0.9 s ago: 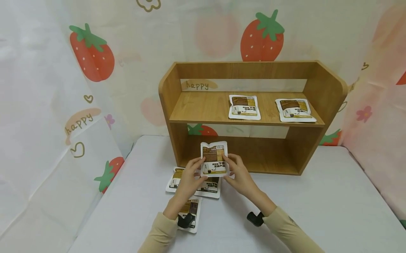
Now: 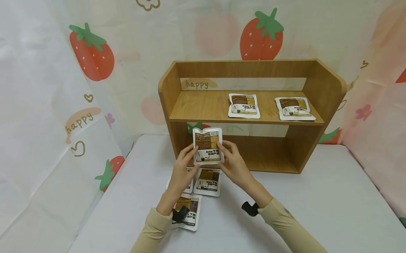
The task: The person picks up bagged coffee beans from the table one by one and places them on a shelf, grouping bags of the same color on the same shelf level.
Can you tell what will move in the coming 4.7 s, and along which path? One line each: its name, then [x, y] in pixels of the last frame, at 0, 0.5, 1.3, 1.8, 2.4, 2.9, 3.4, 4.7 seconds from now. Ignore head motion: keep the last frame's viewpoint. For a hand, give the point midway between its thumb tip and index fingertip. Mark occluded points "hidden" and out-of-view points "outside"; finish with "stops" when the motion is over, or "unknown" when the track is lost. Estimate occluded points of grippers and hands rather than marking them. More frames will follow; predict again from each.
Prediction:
brown and white coffee bag: [208, 146] [204, 136] [201, 116] [202, 109] [203, 104] stops
left hand: [198, 153] [194, 146] [191, 130] [194, 123] [194, 115] [193, 113] [191, 113] [191, 136]
right hand: [215, 151] [212, 144] [208, 129] [210, 123] [208, 116] [206, 113] [206, 114] [207, 137]

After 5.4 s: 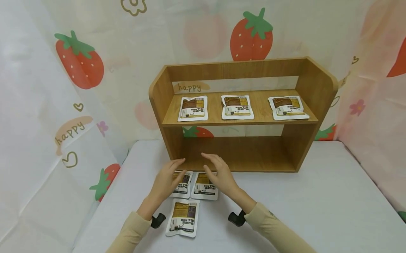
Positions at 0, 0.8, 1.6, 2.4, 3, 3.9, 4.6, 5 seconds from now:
yellow and white coffee bag: [183, 218] [183, 218] [183, 218] [182, 214] [187, 197] [195, 181] [198, 171] [199, 165]
left hand: [185, 163] [183, 182] [176, 202] [175, 206] [178, 197] [185, 183] [189, 174] [190, 168]
right hand: [201, 158] [198, 185] [194, 207] [192, 210] [195, 197] [201, 182] [204, 173] [205, 168]

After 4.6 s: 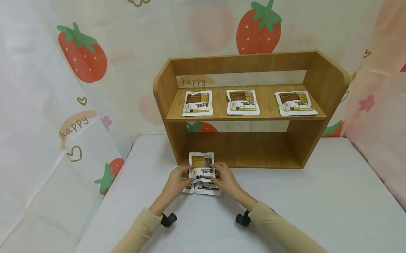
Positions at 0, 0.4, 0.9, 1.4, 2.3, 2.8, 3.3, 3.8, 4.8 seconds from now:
yellow and white coffee bag: [202, 167] [203, 161] [203, 156] [204, 153] stops
left hand: [192, 169] [193, 164] [194, 160] [195, 156] [195, 153] [195, 153] [193, 155] [188, 160] [175, 174]
right hand: [208, 169] [208, 164] [208, 161] [208, 158] [207, 155] [210, 155] [209, 156] [199, 162] [188, 174]

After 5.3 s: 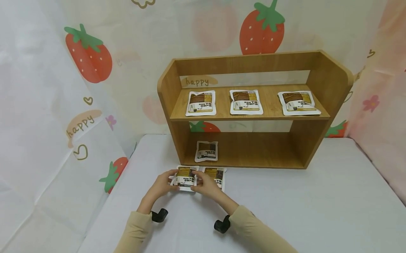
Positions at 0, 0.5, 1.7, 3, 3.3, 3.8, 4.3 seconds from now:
yellow and white coffee bag: [186, 178] [190, 177] [213, 174] [233, 171] [236, 167] [238, 160] [238, 155]
left hand: [178, 176] [182, 176] [204, 174] [223, 171] [225, 168] [228, 161] [228, 156]
right hand: [190, 176] [194, 176] [217, 174] [237, 171] [239, 169] [242, 162] [241, 157]

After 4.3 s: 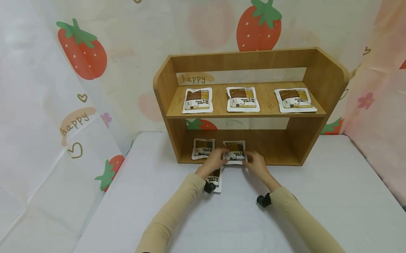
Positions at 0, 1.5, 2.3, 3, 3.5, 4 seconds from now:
left hand: [225, 154] [219, 151] [207, 161] [199, 172] [199, 176] [201, 179]
right hand: [238, 154] [235, 154] [221, 170] [219, 176] [216, 179] [218, 181]

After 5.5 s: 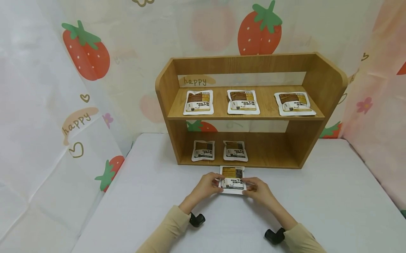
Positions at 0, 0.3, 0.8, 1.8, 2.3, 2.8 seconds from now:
yellow and white coffee bag: [232, 180] [238, 181] [247, 181] [264, 175] [268, 167] [269, 159]
left hand: [220, 180] [225, 180] [234, 181] [249, 176] [252, 169] [254, 162]
right hand: [238, 181] [243, 182] [252, 183] [268, 178] [272, 172] [273, 162]

